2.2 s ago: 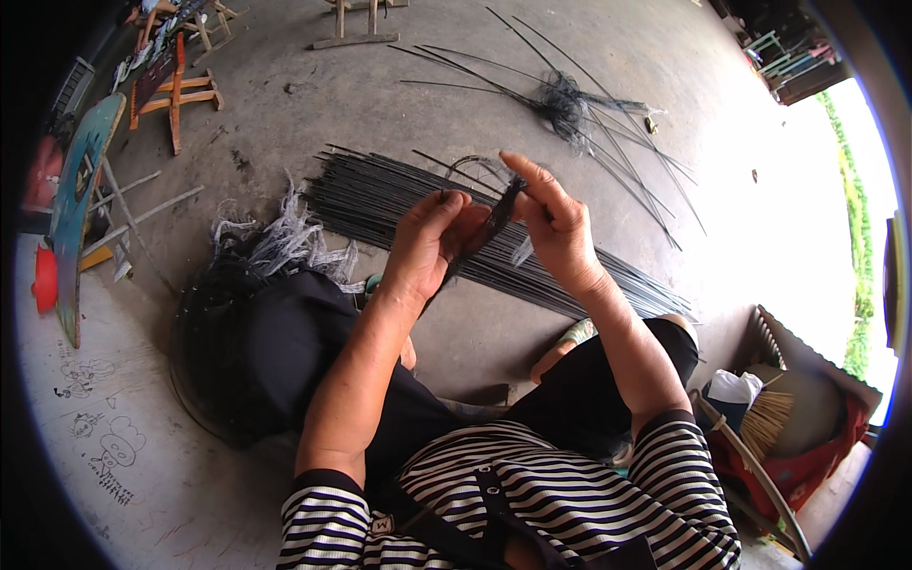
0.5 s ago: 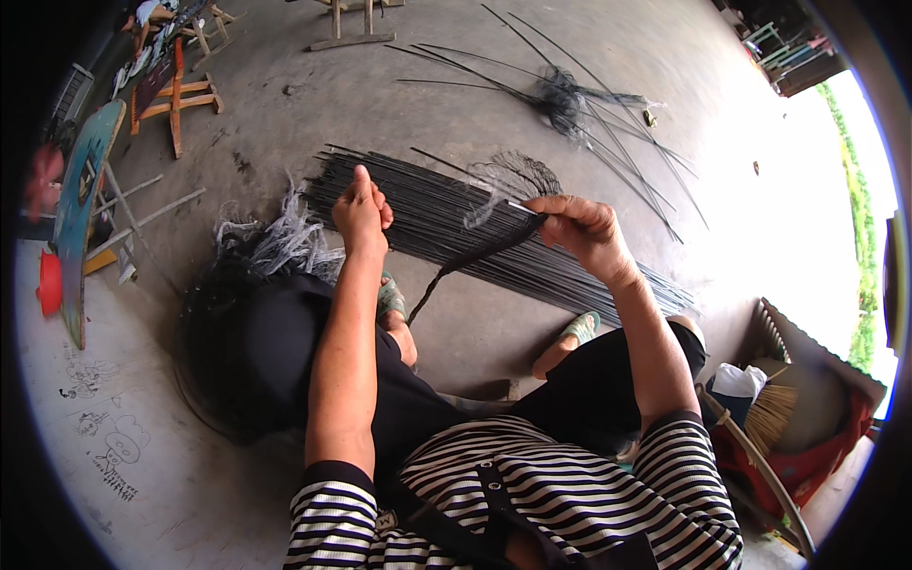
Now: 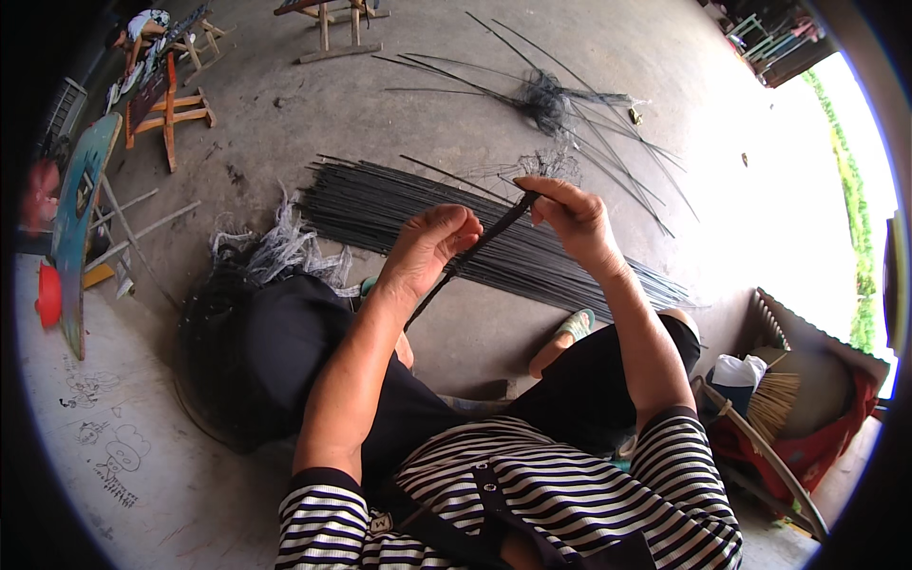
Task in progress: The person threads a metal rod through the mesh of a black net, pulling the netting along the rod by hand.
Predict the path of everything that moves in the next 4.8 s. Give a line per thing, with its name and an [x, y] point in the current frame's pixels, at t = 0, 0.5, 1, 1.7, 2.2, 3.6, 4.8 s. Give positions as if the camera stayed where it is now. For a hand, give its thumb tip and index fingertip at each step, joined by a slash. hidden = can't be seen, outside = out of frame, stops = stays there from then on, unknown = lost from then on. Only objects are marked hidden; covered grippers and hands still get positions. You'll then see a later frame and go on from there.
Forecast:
black mesh net: [500, 225] [499, 227] [486, 232] [482, 230] [437, 192] [491, 147] [506, 342]
thin black metal rod: [606, 239] [598, 246] [589, 242] [588, 242] [588, 248] [576, 212] [481, 321]
left hand: [439, 209]/[454, 209] [444, 199]/[451, 198] [434, 197]/[448, 198] [422, 189]/[432, 189] [392, 162]/[415, 161] [453, 214]/[470, 220] [512, 297]/[522, 288]
right hand: [528, 207]/[511, 179] [510, 212]/[488, 180] [499, 204]/[482, 183] [496, 207]/[485, 194] [495, 218]/[505, 148] [528, 188]/[523, 184] [449, 306]/[449, 303]

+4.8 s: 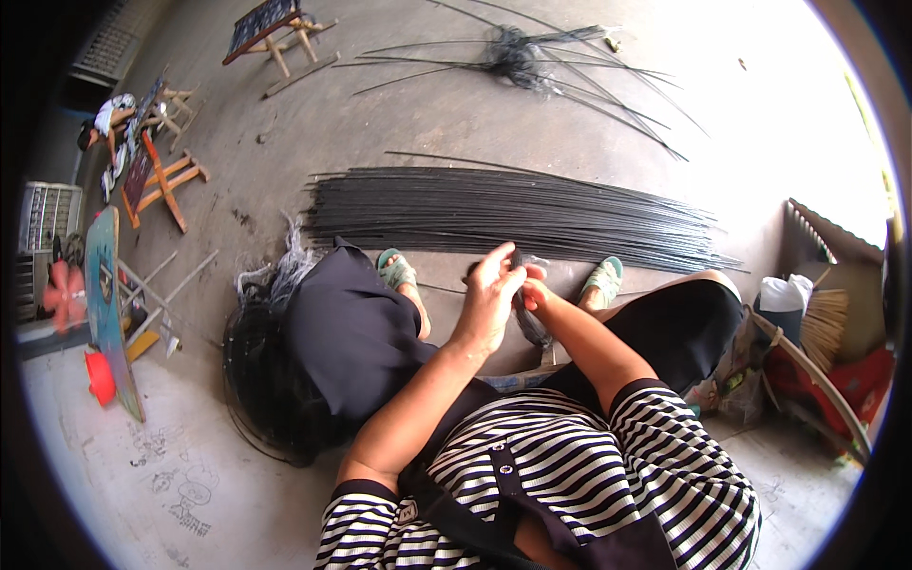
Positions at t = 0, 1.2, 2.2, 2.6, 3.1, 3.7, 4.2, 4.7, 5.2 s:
black mesh net: [527, 311] [476, 179] [479, 192] [434, 213] [428, 232] [491, 199] [516, 162] [454, 189] [400, 236]
left hand: [513, 267]/[523, 254] [485, 214]/[483, 212] [427, 38]/[418, 56] [269, 105]/[264, 116] [328, 70]/[282, 93] [479, 231]/[498, 236] [499, 201]/[501, 205] [493, 199]/[493, 193] [405, 126]/[395, 151]
right hand: [468, 285]/[469, 282] [466, 167]/[469, 145] [521, 24]/[499, 32] [635, 59]/[635, 80] [410, 203]/[416, 103] [491, 87]/[483, 120] outside/[512, 45] [96, 185]/[245, 175] [452, 179]/[453, 183]

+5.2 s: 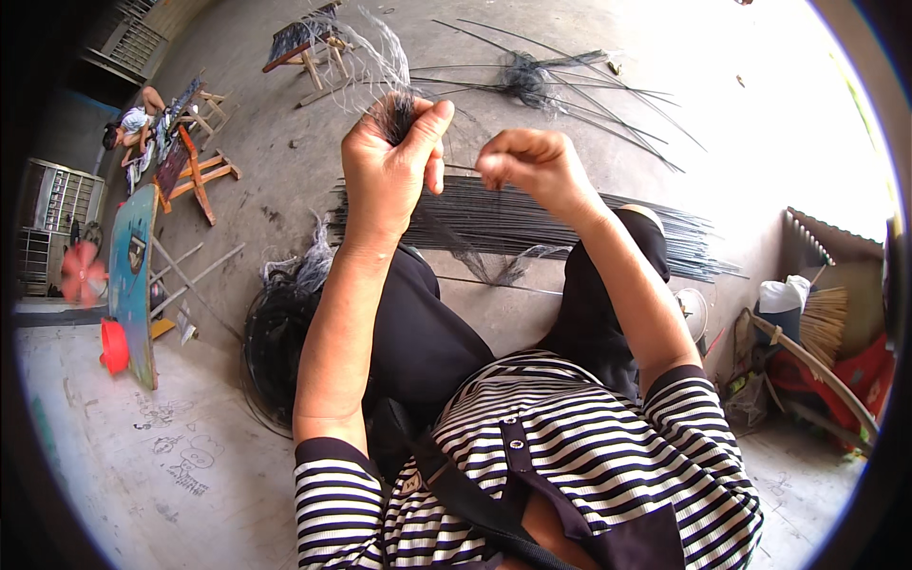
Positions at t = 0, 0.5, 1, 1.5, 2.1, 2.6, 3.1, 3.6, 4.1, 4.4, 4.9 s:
black mesh net: [428, 199] [422, 213] [475, 179] [500, 180] [501, 177] [498, 170] [492, 171] [478, 201] [458, 190] [410, 185] [398, 179]
thin black metal rod: [473, 168] [473, 168] [473, 168] [473, 168] [473, 168] [473, 168] [473, 168] [473, 168] [473, 168] [473, 168] [526, 125]
left hand: [438, 114]/[430, 131] [384, 100]/[400, 118] [486, 153]/[488, 126] [504, 209]/[508, 213] [503, 197]/[504, 199] [500, 187]/[502, 189] [493, 186]/[493, 189] [479, 167]/[484, 171] [459, 155]/[466, 158] [422, 174]/[433, 184] [406, 188]/[422, 195]
right hand: [468, 163]/[469, 169] [517, 68]/[502, 88] [418, 152]/[426, 125] [542, 82]/[529, 97] [523, 159]/[530, 120] [530, 136]/[541, 96] [525, 116]/[529, 98] [493, 159]/[495, 170] [506, 136]/[503, 150] [531, 196]/[533, 196] [526, 193]/[530, 196]

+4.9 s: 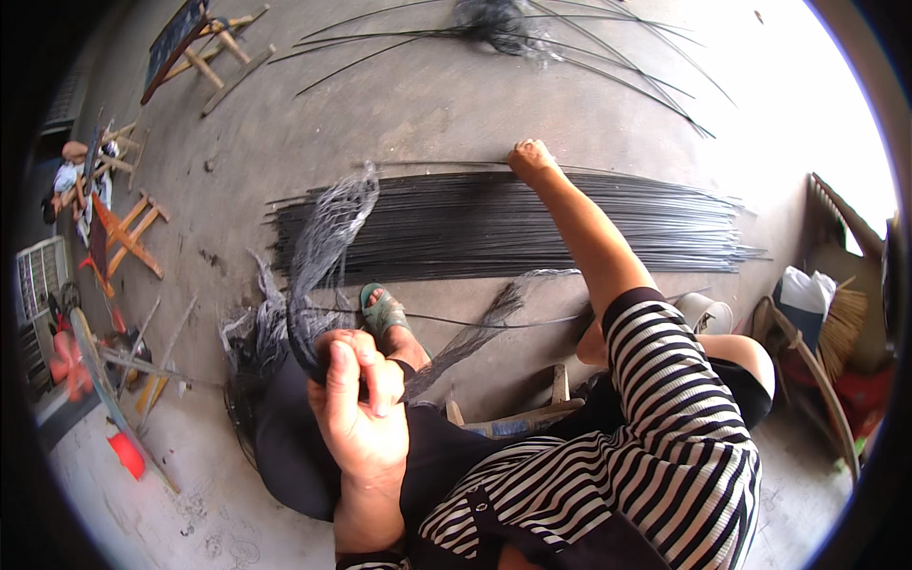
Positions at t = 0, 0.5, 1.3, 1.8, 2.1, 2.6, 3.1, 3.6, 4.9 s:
black mesh net: [306, 335] [334, 310] [370, 286] [396, 264] [403, 265] [396, 263] [393, 267] [401, 273] [405, 280]
thin black metal rod: [523, 164] [829, 336] [614, 371] [635, 319] [647, 309] [683, 296] [678, 286] [662, 291] [650, 281]
left hand: [325, 348]/[353, 350] [286, 261]/[310, 263] [378, 253]/[381, 249] [417, 248]/[420, 244] [412, 257]/[439, 260] [355, 226]/[377, 217] [361, 231]/[387, 223] [347, 232]/[372, 226] [354, 239]/[377, 232]
right hand: [510, 159]/[515, 161] [532, 101]/[538, 95] [486, 221]/[477, 205] [478, 241]/[463, 219] [486, 248]/[448, 208] [538, 227]/[474, 218] [528, 222]/[460, 219] [494, 226]/[437, 216] [482, 219]/[436, 211]

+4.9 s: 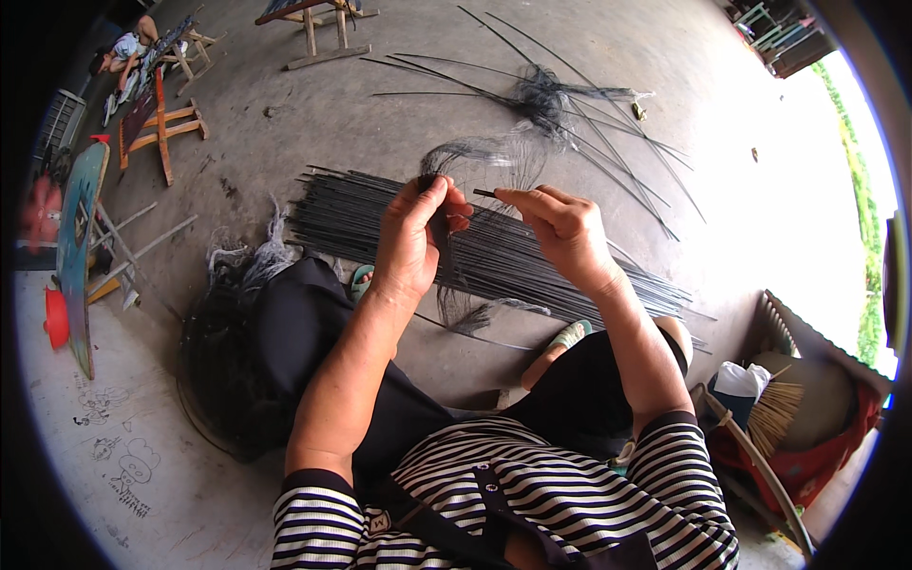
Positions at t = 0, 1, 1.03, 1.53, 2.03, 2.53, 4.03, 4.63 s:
black mesh net: [449, 225] [449, 229] [449, 232] [451, 233] [454, 237] [456, 237] stops
left hand: [432, 182]/[446, 186] [419, 178]/[433, 180] [421, 180]/[435, 182] [419, 178]/[431, 180] [414, 177]/[426, 176] [402, 175]/[414, 175] [426, 182]/[433, 185] [420, 177]/[427, 184]

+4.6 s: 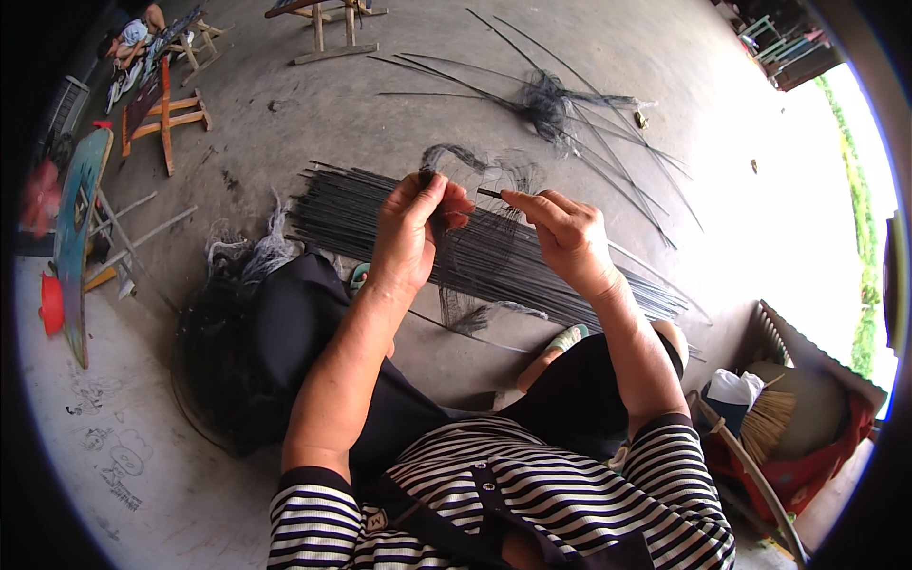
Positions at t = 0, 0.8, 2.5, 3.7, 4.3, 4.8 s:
black mesh net: [467, 239] [467, 237] [489, 230] [477, 238] [553, 239] [513, 222]
thin black metal rod: [613, 244] [613, 241] [628, 257] [606, 250] [668, 233] [640, 266]
left hand: [427, 176]/[435, 183] [427, 177]/[435, 187] [434, 175]/[443, 178] [435, 181]/[444, 188] [376, 193]/[366, 181] [449, 184]/[457, 182]
right hand: [522, 212]/[500, 187] [518, 207]/[489, 189] [534, 209]/[515, 177] [502, 207]/[486, 190] [602, 173]/[596, 147] [550, 203]/[533, 169]

